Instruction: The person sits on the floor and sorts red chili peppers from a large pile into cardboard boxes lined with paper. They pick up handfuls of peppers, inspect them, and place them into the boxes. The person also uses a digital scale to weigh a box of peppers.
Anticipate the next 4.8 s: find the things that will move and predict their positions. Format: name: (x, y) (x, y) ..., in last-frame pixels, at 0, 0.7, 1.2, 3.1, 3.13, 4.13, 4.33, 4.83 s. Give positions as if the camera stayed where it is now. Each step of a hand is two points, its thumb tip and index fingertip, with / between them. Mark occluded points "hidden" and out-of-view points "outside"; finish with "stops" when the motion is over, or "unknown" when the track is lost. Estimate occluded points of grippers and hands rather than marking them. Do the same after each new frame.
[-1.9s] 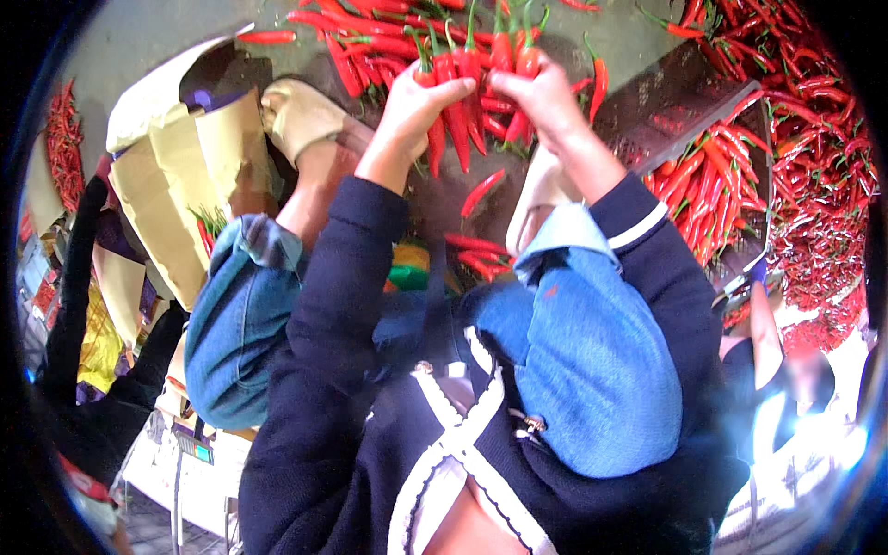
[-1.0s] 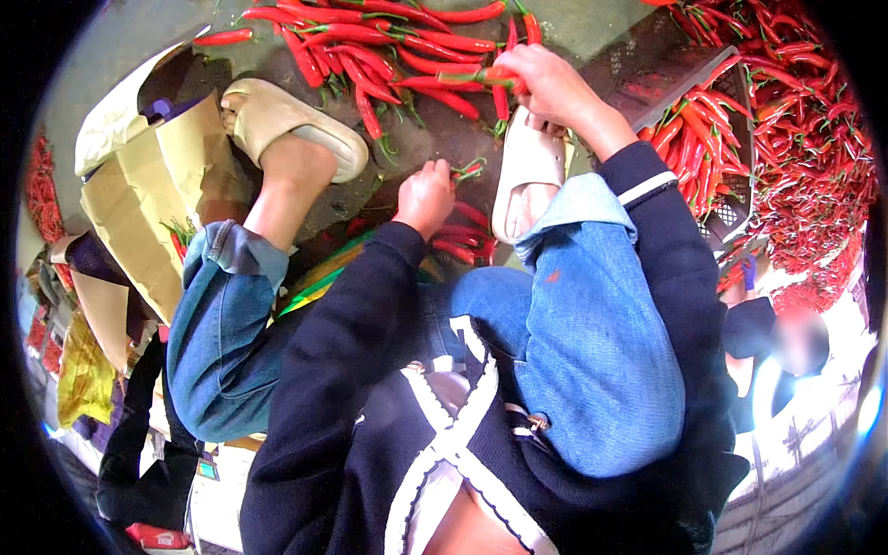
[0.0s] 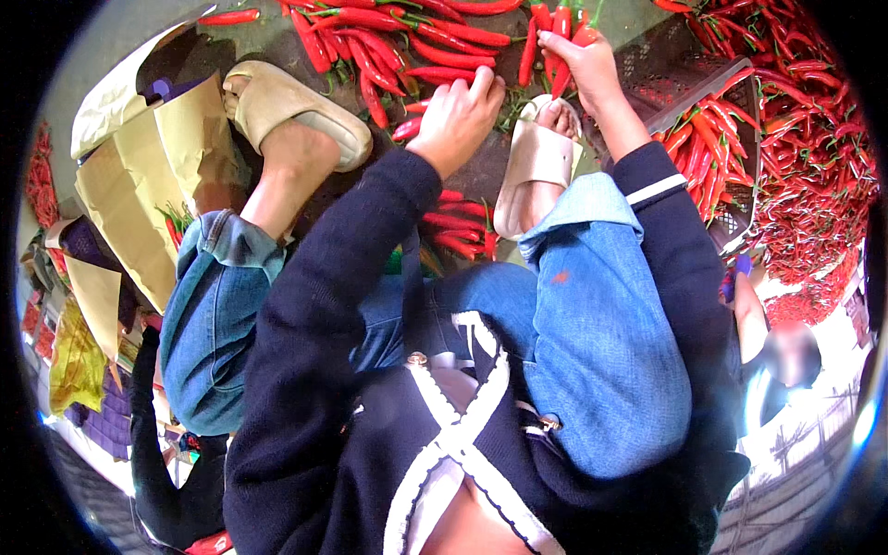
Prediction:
bunch of red chili peppers: (423, 118) (412, 81) (432, 51) (250, 260) (252, 258) stops
bunch of red chili peppers: (559, 39) (537, 14) hidden hidden hidden hidden hidden hidden
left hand: (480, 116)/(492, 90) (432, 54)/(426, 48) (477, 40)/(444, 1) (270, 208)/(250, 207) (270, 203)/(251, 202) stops
right hand: (547, 37)/(549, 31) (511, 16)/(520, 6) (443, 61)/(448, 46) (441, 226)/(418, 177) (443, 219)/(417, 167) (422, 172)/(390, 116) (417, 181)/(385, 120) (409, 174)/(374, 116)

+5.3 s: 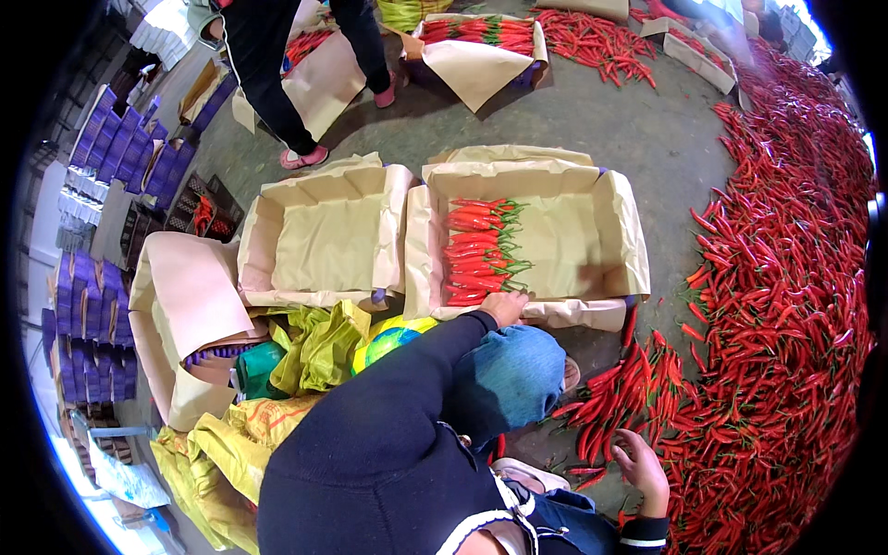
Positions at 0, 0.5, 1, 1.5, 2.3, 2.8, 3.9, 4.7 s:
bunch of red chili peppers: hidden hidden hidden hidden hidden hidden (628, 366) (574, 423)
left hand: (523, 323)/(522, 303) (523, 321)/(521, 303) (526, 325)/(523, 306) (530, 319)/(525, 306) (592, 340)/(613, 340) (596, 370)/(602, 368) (630, 369)/(634, 361) (572, 419)/(572, 419)
right hand: (614, 452)/(621, 433) (625, 458)/(622, 443) (629, 460)/(628, 443) (634, 462)/(633, 442) (638, 372)/(647, 367) (629, 418)/(635, 411) (613, 420)/(623, 422) (567, 448)/(567, 440)

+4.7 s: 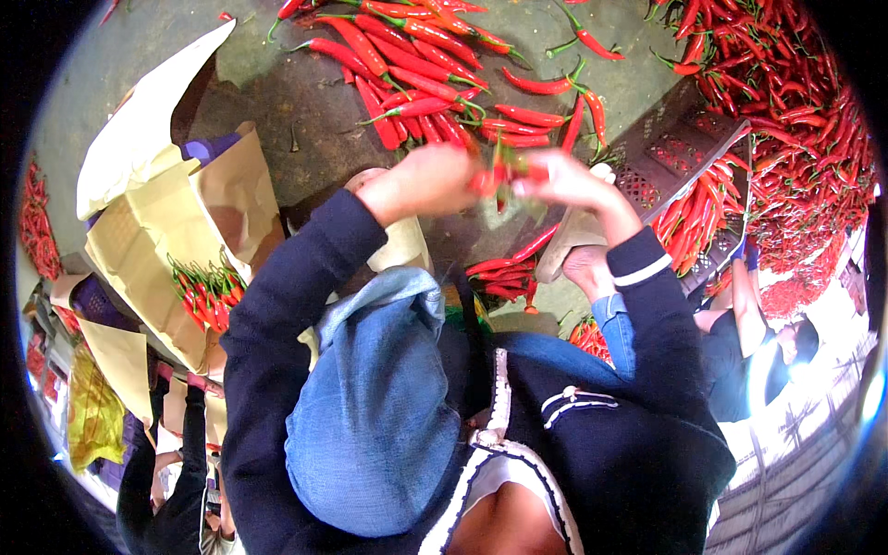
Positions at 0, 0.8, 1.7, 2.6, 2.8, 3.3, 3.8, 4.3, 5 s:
bunch of red chili peppers: (479, 178) (439, 85) (429, 114) (357, 173) (388, 189) (368, 184) (367, 183) (371, 179) (342, 153)
left hand: (470, 187)/(471, 179) (414, 104)/(426, 65) (449, 133)/(455, 125) (365, 147)/(393, 121) (395, 163)/(401, 139) (383, 167)/(390, 158) (372, 168)/(381, 155) (380, 165)/(390, 152) (352, 131)/(356, 126)
right hand: (525, 195)/(511, 180) (542, 126)/(545, 120) (508, 118)/(507, 111) (442, 185)/(446, 162) (416, 186)/(423, 164) (526, 126)/(529, 102) (574, 40)/(580, 28) (497, 213)/(512, 201) (460, 144)/(486, 132)

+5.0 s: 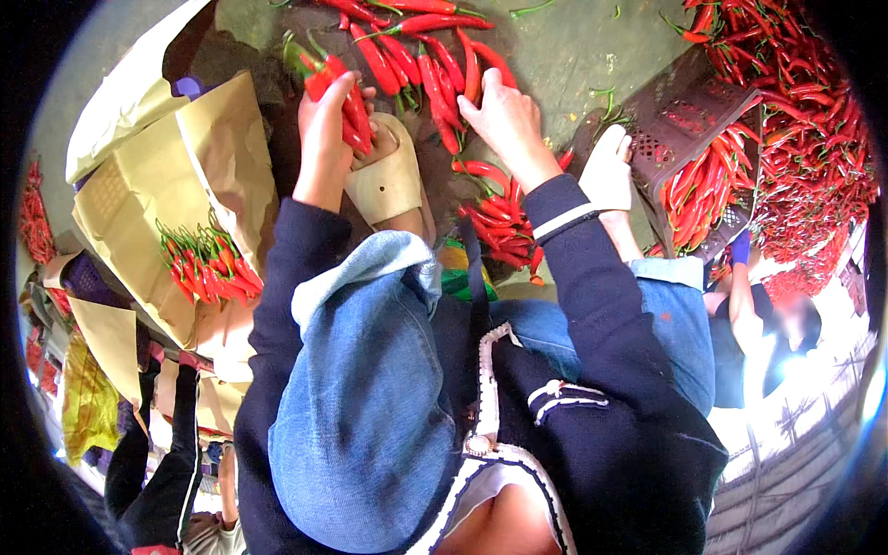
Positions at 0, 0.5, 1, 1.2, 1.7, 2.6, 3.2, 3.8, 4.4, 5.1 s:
bunch of red chili peppers: (340, 100) (378, 122) (358, 134) (351, 136) (357, 132) (351, 125) (370, 111) (252, 264) (246, 251) (230, 269)
bunch of red chili peppers: hidden hidden hidden hidden hidden hidden hidden (405, 73) (433, 109) (308, 104)
left hand: (352, 76)/(356, 73) (390, 101)/(397, 94) (365, 112)/(379, 107) (352, 115)/(373, 113) (360, 112)/(377, 107) (380, 130)/(370, 98) (389, 125)/(377, 85) (268, 278)/(218, 284) (263, 256)/(216, 274) (315, 85)/(330, 71)
right hand: (464, 97)/(491, 86) (519, 92)/(507, 73) (511, 86)/(488, 78) (453, 43)/(443, 29) (445, 81)/(456, 45) (374, 80)/(372, 76) (412, 71)/(390, 52) (429, 67)/(402, 53) (445, 135)/(442, 101) (354, 47)/(350, 33)

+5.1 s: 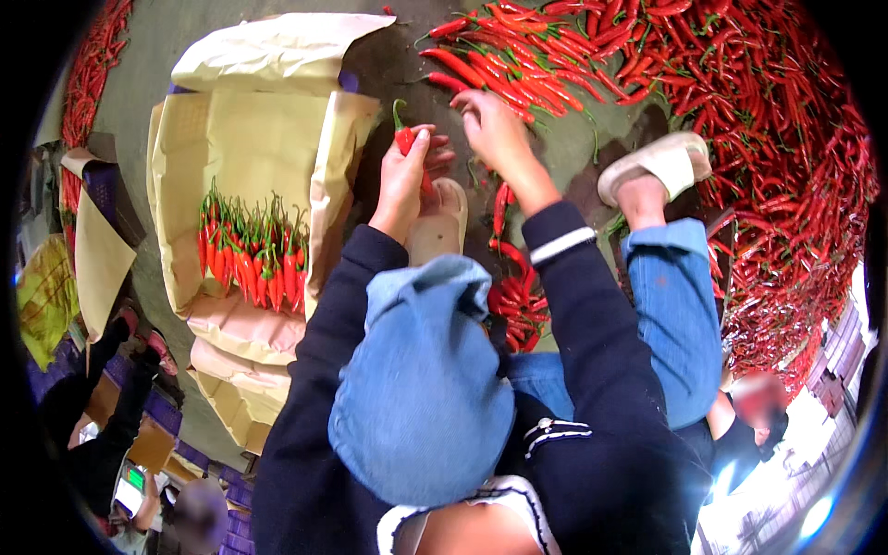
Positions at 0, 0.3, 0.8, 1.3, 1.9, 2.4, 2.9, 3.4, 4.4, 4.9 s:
bunch of red chili peppers: (409, 146) (423, 124) (461, 110) (423, 97) (435, 147) (440, 165) (426, 168) (426, 173) (433, 170) (439, 168)
bunch of red chili peppers: hidden hidden hidden hidden hidden (531, 88) (496, 106) (520, 106) (519, 121) (556, 121)
left hand: (424, 134)/(432, 130) (427, 105)/(432, 109) (449, 117)/(465, 96) (439, 96)/(434, 90) (438, 126)/(435, 122) (444, 152)/(447, 138) (428, 157)/(434, 140) (431, 161)/(435, 144) (440, 157)/(441, 142) (448, 156)/(446, 141)
right hand: (458, 120)/(457, 109) (452, 113)/(462, 106) (473, 102)/(468, 115) (508, 75)/(510, 65) (495, 123)/(500, 109) (528, 95)/(536, 80) (509, 103)/(510, 90) (541, 99)/(523, 87) (528, 128)/(542, 119) (559, 120)/(568, 111)

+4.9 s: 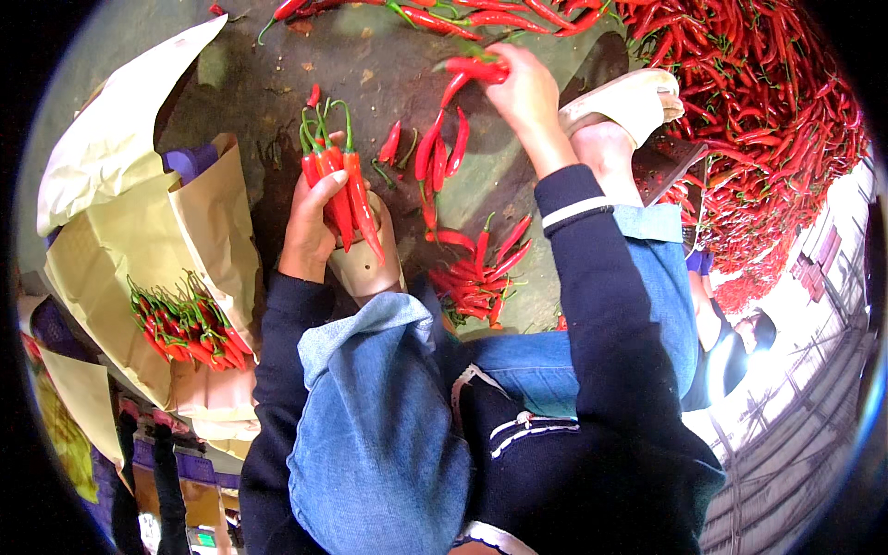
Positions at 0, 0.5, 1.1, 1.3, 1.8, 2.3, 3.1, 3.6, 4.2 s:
bunch of red chili peppers: (337, 187) (392, 136) (128, 317) (159, 223) (163, 196) (175, 200) (176, 194) (177, 188) hidden
bunch of red chili peppers: (479, 68) (433, 125) hidden hidden hidden hidden hidden hidden hidden
bunch of red chili peppers: hidden hidden hidden hidden hidden hidden outside (395, 21) (386, 149)
left hand: (342, 172)/(338, 139) (385, 121)/(372, 95) (132, 314)/(136, 239) (166, 229)/(194, 193) (183, 194)/(160, 164) (197, 221)/(172, 210) outside (396, 53)/(385, 3) (414, 150)/(423, 141)
right hand: (482, 67)/(493, 52) (418, 108)/(432, 98) (164, 298)/(126, 264) (176, 219)/(155, 200) (190, 223)/(189, 210) (235, 244)/(202, 208) (402, 45)/(400, 4) (477, 121)/(464, 86) (415, 182)/(402, 158)

